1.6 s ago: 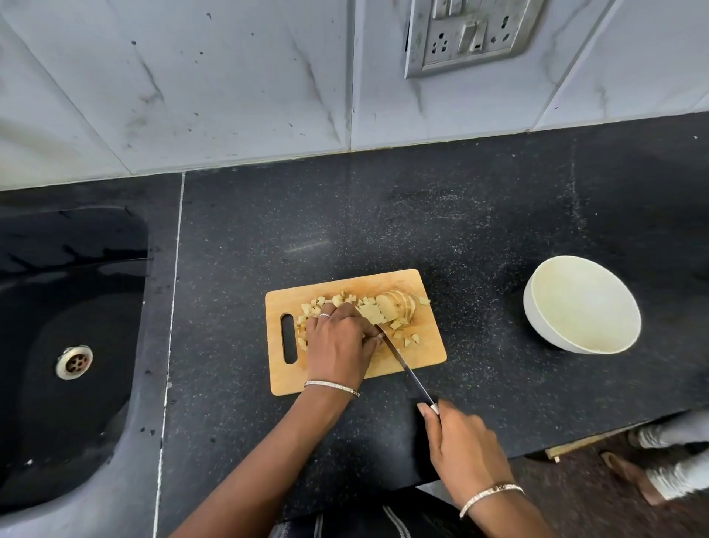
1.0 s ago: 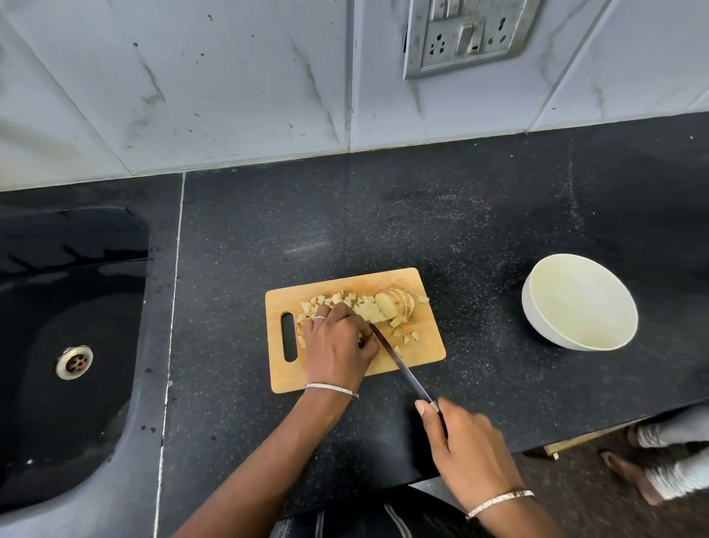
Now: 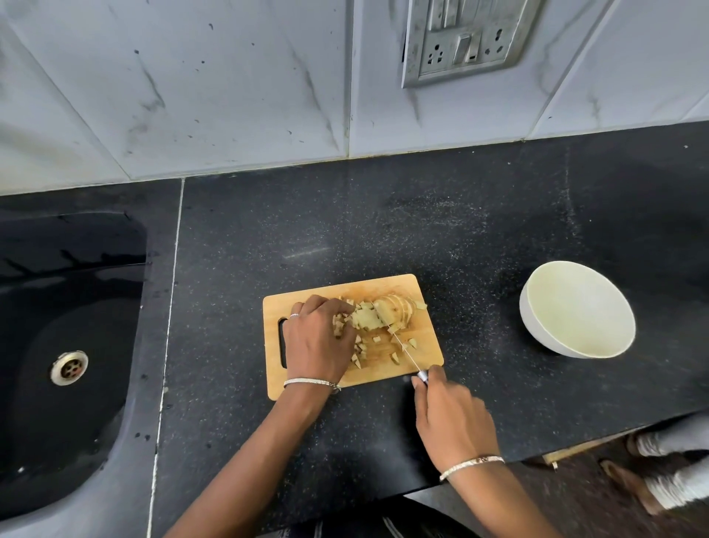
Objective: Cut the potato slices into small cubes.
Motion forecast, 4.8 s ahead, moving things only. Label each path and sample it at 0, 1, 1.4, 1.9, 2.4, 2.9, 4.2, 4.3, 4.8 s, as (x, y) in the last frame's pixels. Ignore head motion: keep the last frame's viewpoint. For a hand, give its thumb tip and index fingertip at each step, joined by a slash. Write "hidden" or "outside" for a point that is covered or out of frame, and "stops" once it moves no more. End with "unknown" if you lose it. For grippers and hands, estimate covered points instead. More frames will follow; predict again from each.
kitchen knife with black handle: (411, 358) (399, 369) (441, 383) (452, 369) (421, 353) (409, 351) (395, 340) (394, 342) (404, 362)
pile of diced potato: (343, 331) (349, 321) (320, 318) stops
round potato slice: (384, 311) (384, 311) (385, 310) (379, 310) (371, 313) stops
left hand: (347, 323)/(352, 310) (358, 310)/(361, 297) (401, 311)/(386, 290) (398, 314)/(383, 297) (394, 322)/(380, 304) (375, 332)/(364, 305) (378, 325)/(367, 298) stops
right hand: (416, 374)/(426, 380) (405, 392)/(419, 410) (451, 414)/(476, 435) (466, 408)/(490, 430) (426, 379)/(449, 406) (414, 376)/(432, 404) (401, 354)/(404, 373) (397, 356)/(402, 369) (411, 380)/(417, 402)

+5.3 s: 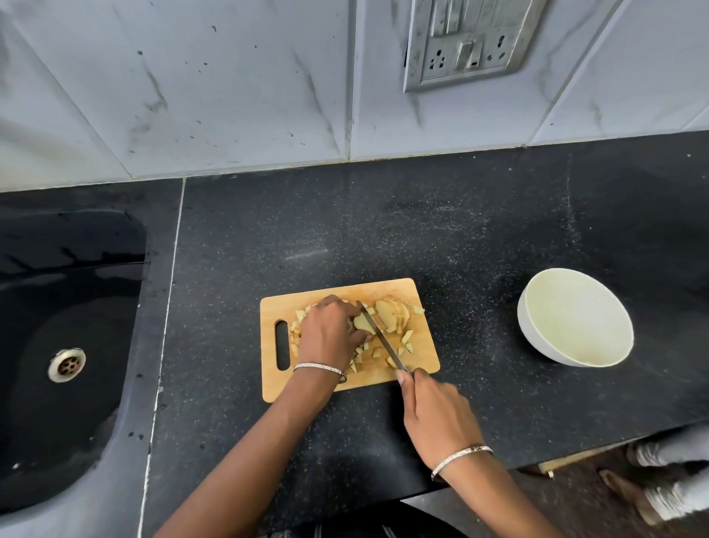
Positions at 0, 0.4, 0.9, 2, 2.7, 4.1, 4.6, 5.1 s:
kitchen knife with black handle: (392, 354) (383, 350) (402, 364) (395, 358) (389, 353) (409, 350) stops
left hand: (370, 330)/(360, 303) (369, 334)/(360, 310) (376, 329)/(367, 306) (356, 308)/(365, 307) (364, 326)/(359, 309) (349, 315)/(349, 304) stops
right hand: (401, 371)/(406, 390) (386, 363)/(393, 374) (412, 384)/(417, 405) (403, 376)/(406, 399) (396, 374)/(403, 394) (418, 371)/(429, 392) (409, 373)/(417, 383) (410, 368)/(420, 380)

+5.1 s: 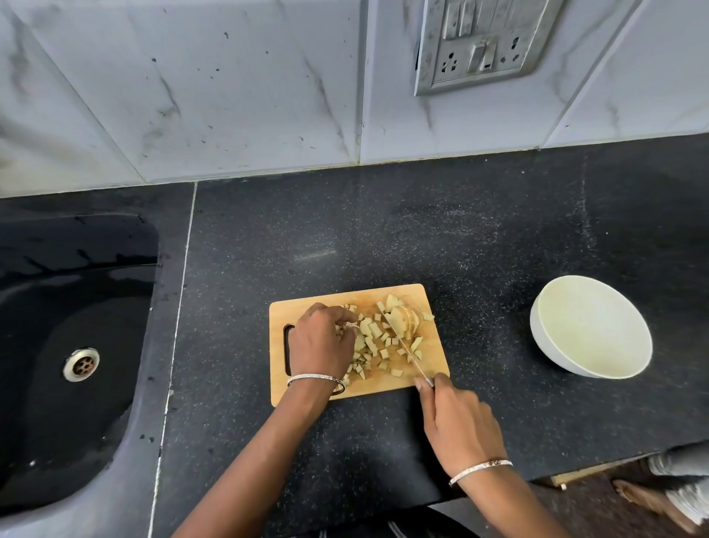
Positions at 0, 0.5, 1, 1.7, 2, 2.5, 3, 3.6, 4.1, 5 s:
kitchen knife with black handle: (415, 362) (388, 363) (407, 371) (460, 376) (462, 389) (441, 408) (422, 394) (434, 401) (421, 391) (425, 400)
pile of diced potato: (360, 344) (362, 346) (325, 342) stops
left hand: (356, 326)/(357, 315) (352, 331)/(352, 322) (358, 334)/(368, 332) (401, 349)/(396, 344) (422, 349)/(411, 346) (388, 343)/(392, 339) (386, 339)/(392, 341) (393, 336)/(389, 333) (383, 337)/(385, 338) (383, 337)/(382, 338)
right hand: (419, 377)/(429, 388) (399, 385)/(405, 411) (423, 384)/(446, 404) (469, 405)/(475, 437) (468, 424)/(465, 454) (449, 441)/(447, 468) (433, 422)/(430, 453) (445, 427)/(461, 465) (432, 417)/(446, 454) (429, 419)/(442, 455)

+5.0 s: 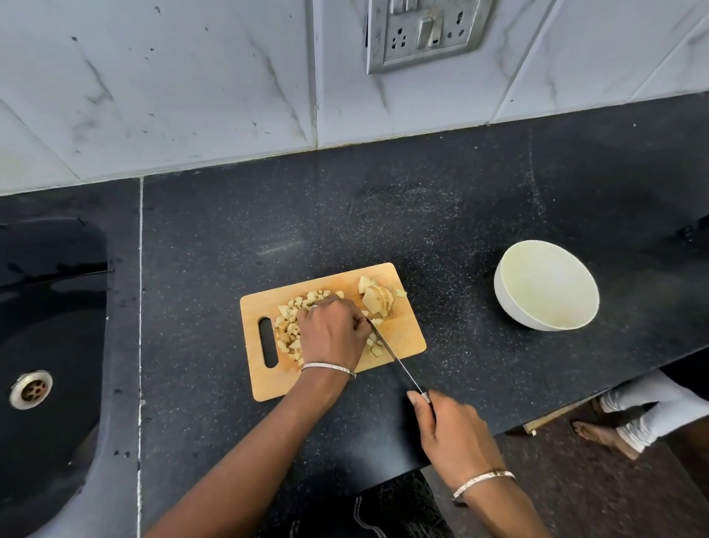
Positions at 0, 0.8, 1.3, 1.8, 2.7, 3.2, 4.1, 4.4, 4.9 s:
kitchen knife with black handle: (407, 373) (413, 360) (391, 371) (394, 361) (434, 361) (404, 354) (387, 334) (385, 334) (402, 349)
pile of diced potato: (301, 323) (301, 323) (337, 334) (327, 327) stops
round potato slice: (372, 300) (372, 300) (372, 300) (372, 300) (373, 299) (360, 302) stops
left hand: (360, 318)/(359, 319) (361, 309)/(362, 300) (337, 308)/(342, 302) (357, 291)/(356, 280) (377, 311)/(365, 292) (364, 308)/(360, 289) (359, 307)/(356, 294) (360, 307)/(358, 295) (363, 315)/(357, 296)
right hand: (412, 389)/(427, 421) (426, 390)/(441, 401) (400, 396)/(414, 421) (403, 379)/(418, 398) (442, 382)/(448, 411) (415, 374)/(425, 405) (392, 348)/(404, 379) (387, 349)/(393, 374) (412, 370)/(423, 401)

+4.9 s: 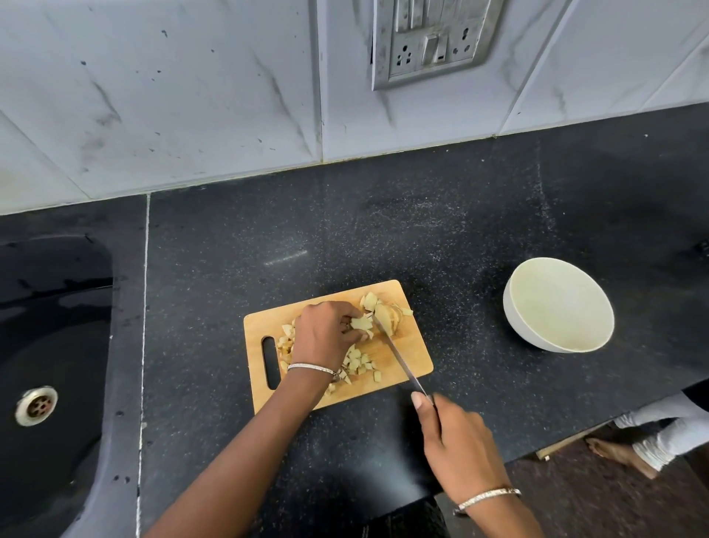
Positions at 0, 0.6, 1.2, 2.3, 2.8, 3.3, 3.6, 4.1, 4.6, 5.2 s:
kitchen knife with black handle: (408, 372) (385, 353) (381, 359) (391, 352) (388, 352) (389, 353) (382, 352) (383, 359) (406, 361) (411, 367)
left hand: (368, 335)/(362, 314) (366, 333)/(358, 319) (366, 332)/(359, 321) (367, 331)/(357, 318) (367, 329)/(358, 320) (363, 327)/(358, 318) (359, 326)/(360, 322) (362, 326)/(357, 315) (341, 313)/(345, 307) (346, 304)/(368, 304)
right hand: (418, 395)/(430, 427) (389, 370)/(396, 400) (384, 373)/(387, 392) (400, 376)/(404, 407) (396, 368)/(405, 403) (396, 367)/(404, 398) (386, 367)/(388, 378) (387, 377)/(390, 406) (412, 380)/(424, 392) (421, 388)/(437, 410)

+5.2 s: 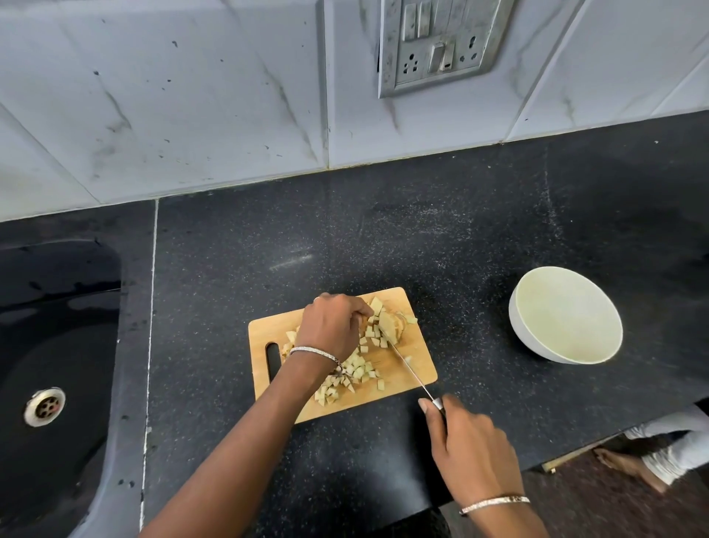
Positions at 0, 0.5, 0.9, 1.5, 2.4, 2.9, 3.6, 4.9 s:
kitchen knife with black handle: (415, 376) (414, 377) (418, 382) (407, 391) (465, 378) (457, 379) (444, 383) (406, 376)
left hand: (351, 312)/(372, 312) (352, 315)/(374, 313) (350, 319)/(373, 323) (345, 325)/(370, 326) (364, 314)/(370, 311) (373, 300)/(390, 288) (364, 297)/(370, 296) (365, 323)/(366, 322)
right hand: (425, 398)/(441, 420) (420, 400)/(439, 426) (425, 404)/(442, 429) (416, 416)/(439, 445) (480, 405)/(492, 428) (471, 411)/(480, 437) (459, 413)/(477, 433) (412, 401)/(436, 434)

